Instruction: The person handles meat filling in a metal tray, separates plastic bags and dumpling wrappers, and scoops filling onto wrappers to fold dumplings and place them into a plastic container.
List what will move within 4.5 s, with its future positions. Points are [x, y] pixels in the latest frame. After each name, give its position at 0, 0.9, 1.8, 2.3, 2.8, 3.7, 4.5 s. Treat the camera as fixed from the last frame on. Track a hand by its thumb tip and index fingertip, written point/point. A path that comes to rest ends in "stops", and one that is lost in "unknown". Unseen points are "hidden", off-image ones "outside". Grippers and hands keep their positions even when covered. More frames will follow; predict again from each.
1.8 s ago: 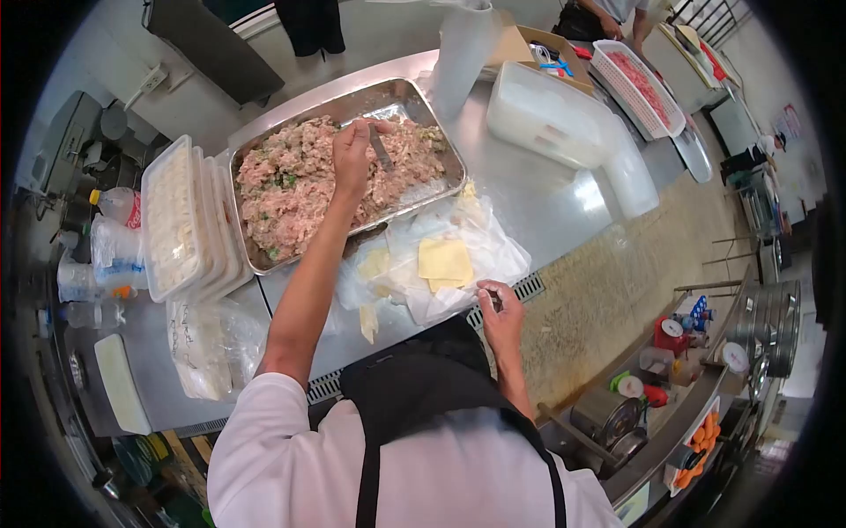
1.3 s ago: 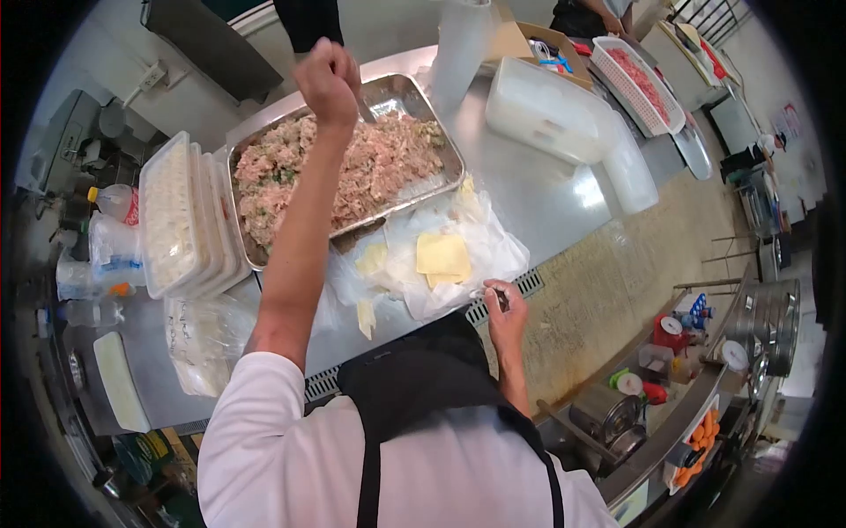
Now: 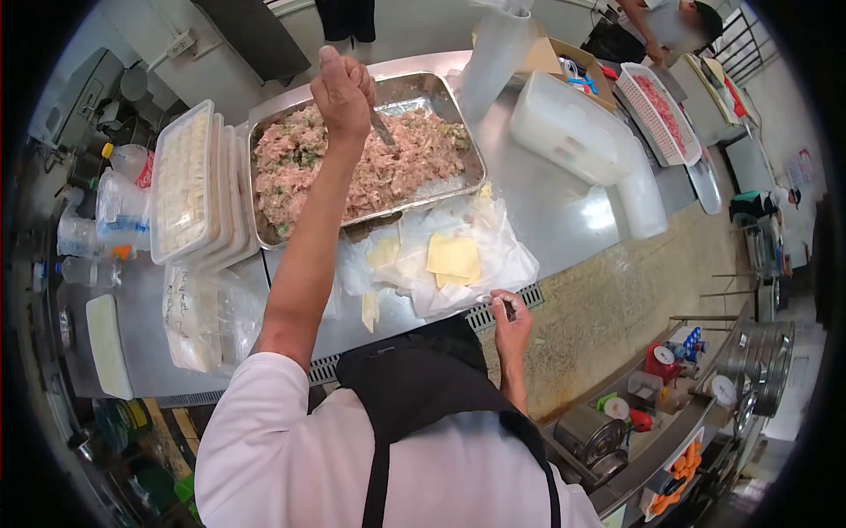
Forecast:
flat metal spatula: [381, 128] [401, 123] [404, 64] [428, 86] [433, 117] [378, 116] [356, 154]
left hand: [321, 55]/[353, 93] [353, 54]/[380, 89] outside/[370, 26] [372, 13]/[397, 44] [383, 36]/[407, 68] [322, 66]/[348, 84] [291, 103]/[320, 123]
right hand: [498, 301]/[496, 294] [497, 295]/[495, 290] [511, 292]/[509, 289] [515, 285]/[513, 281] [511, 283]/[510, 279] [510, 284]/[507, 281] [501, 281]/[498, 275]

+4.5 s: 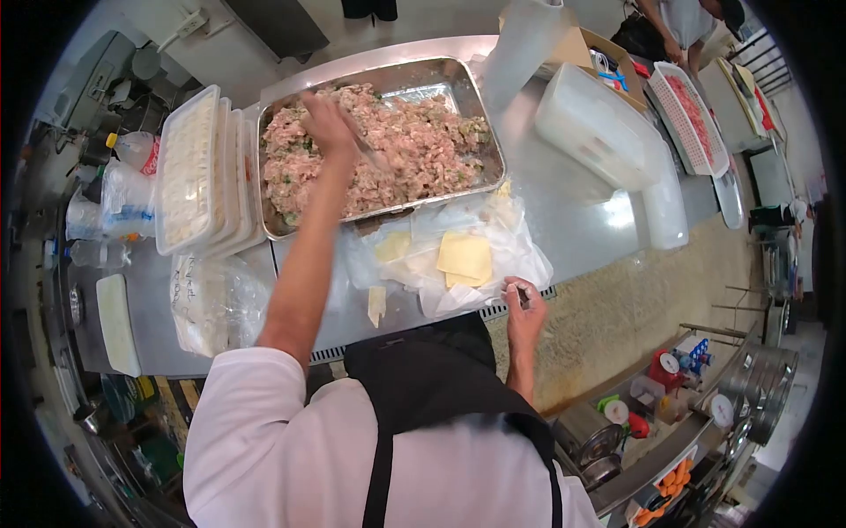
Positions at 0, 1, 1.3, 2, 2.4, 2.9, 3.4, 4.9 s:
flat metal spatula: [366, 148] [329, 146] [349, 201] [354, 191] [352, 199] [315, 268] [364, 263] [418, 224]
left hand: [295, 93]/[328, 113] [246, 136]/[290, 153] [339, 238]/[349, 244] [370, 236]/[354, 226] [364, 242]/[357, 231] [335, 315]/[337, 308] [376, 301]/[383, 307] [393, 239]/[395, 232]
right hand: [512, 287]/[510, 281] [512, 291]/[510, 285] [507, 292]/[505, 286] [480, 287]/[478, 281] [477, 284]/[474, 281] [534, 287]/[530, 284] [536, 290]/[531, 287] [586, 289]/[581, 286]

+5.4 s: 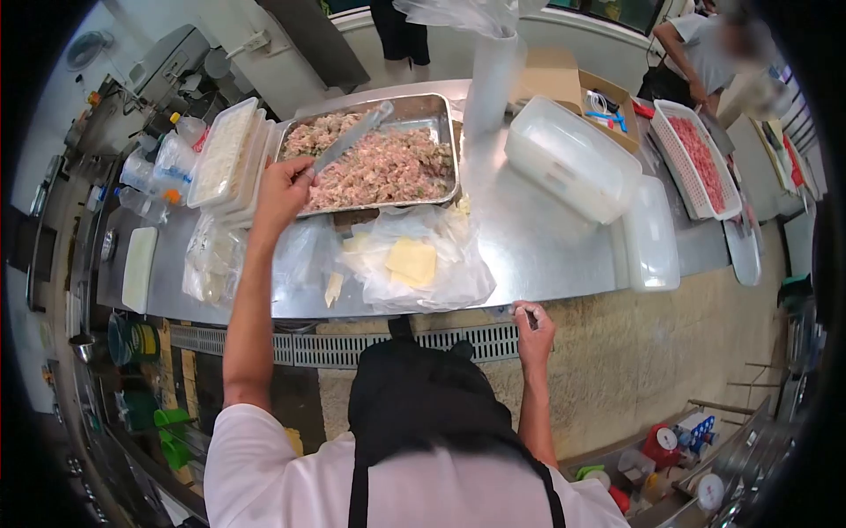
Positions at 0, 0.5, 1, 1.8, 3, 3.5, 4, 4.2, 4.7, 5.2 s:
flat metal spatula: [344, 141] [338, 193] hidden hidden hidden hidden hidden hidden [318, 134] hidden
left hand: [317, 178]/[325, 176] [314, 211]/[317, 199] [262, 206]/[266, 202] [311, 204]/[309, 204] [304, 195]/[299, 196] [331, 172]/[327, 169] [325, 174]/[322, 175] [329, 187]/[327, 185] [315, 125]/[313, 124] [347, 156]/[345, 157]
right hand: [521, 309]/[518, 305] [474, 310]/[474, 304] [408, 258]/[410, 247] [458, 186]/[459, 193] stops

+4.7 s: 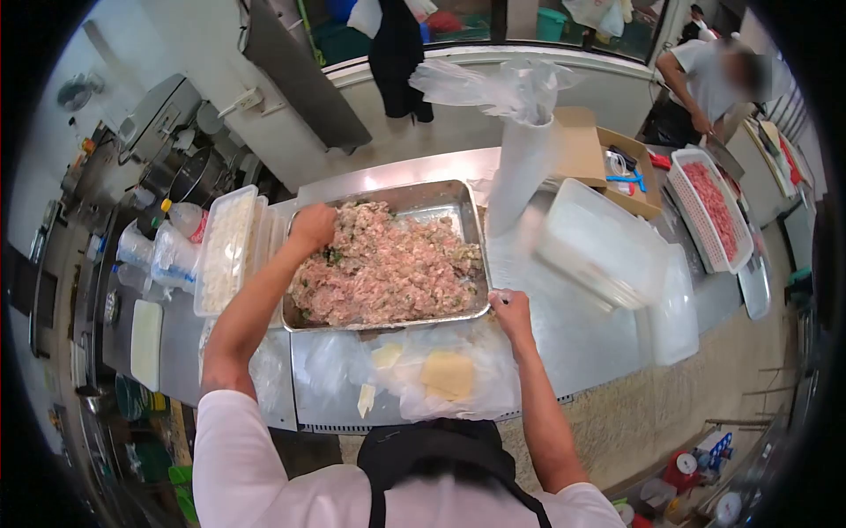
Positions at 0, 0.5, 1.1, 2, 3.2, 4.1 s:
flat metal spatula: [332, 238] hidden hidden [368, 307] [346, 306] [336, 314]
left hand: [327, 227]/[325, 225] [370, 271]/[367, 271] [381, 232]/[376, 227] [359, 349]/[355, 327] [352, 346]/[350, 336] [343, 350]/[352, 354]

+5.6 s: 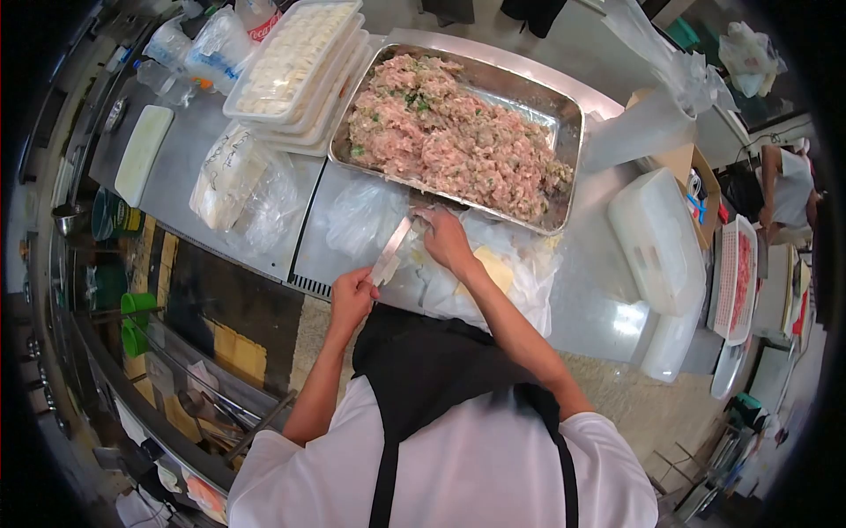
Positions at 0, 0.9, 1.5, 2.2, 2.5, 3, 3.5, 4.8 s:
flat metal spatula: [391, 248] [366, 192] [392, 205] [388, 208] [436, 214] [405, 179] [365, 195] [398, 214]
left hand: [370, 278]/[380, 277] [353, 254]/[354, 225] [356, 256]/[368, 231] [375, 256]/[375, 236] [414, 258]/[419, 237] [388, 239]/[394, 213] [344, 237]/[343, 212] [371, 261]/[378, 239]
right hand: [432, 231]/[416, 210] [460, 244]/[456, 222] [483, 248]/[480, 229] [485, 252]/[485, 234] [488, 252]/[486, 234] [494, 256]/[493, 239] [495, 258]/[494, 240] [510, 267]/[510, 252]

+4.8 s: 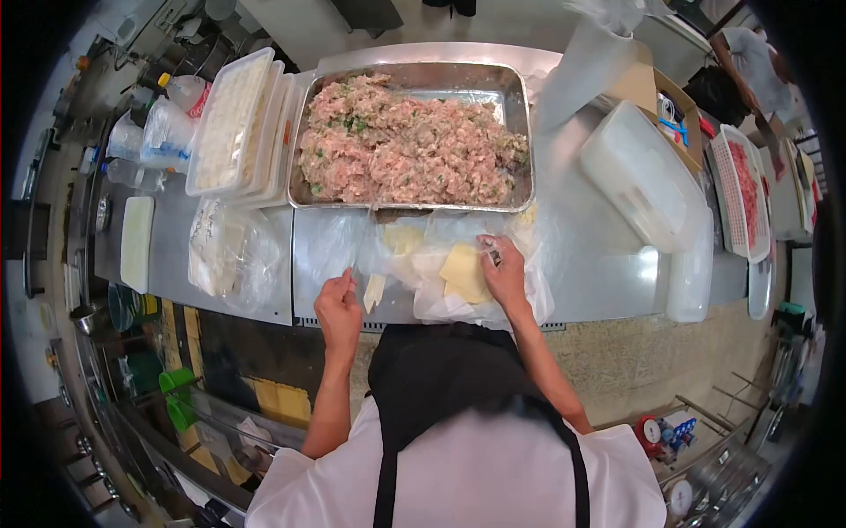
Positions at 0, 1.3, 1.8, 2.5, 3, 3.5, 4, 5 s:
flat metal spatula: [361, 238] [371, 208] [425, 212] [594, 303] [588, 320] [536, 281] [475, 227] [499, 215]
left hand: [349, 289]/[349, 267] [361, 260]/[358, 238] [400, 252]/[403, 238] [553, 316]/[557, 310] [547, 337]/[552, 328] [511, 313]/[513, 299] [459, 257]/[462, 247] [486, 256]/[488, 246]
right hand: [487, 256]/[483, 240] [459, 277]/[459, 267] [469, 282]/[476, 268] [599, 394]/[606, 388] [603, 387]/[607, 382] [567, 327]/[571, 319] [520, 272]/[521, 263] [698, 234]/[701, 234]

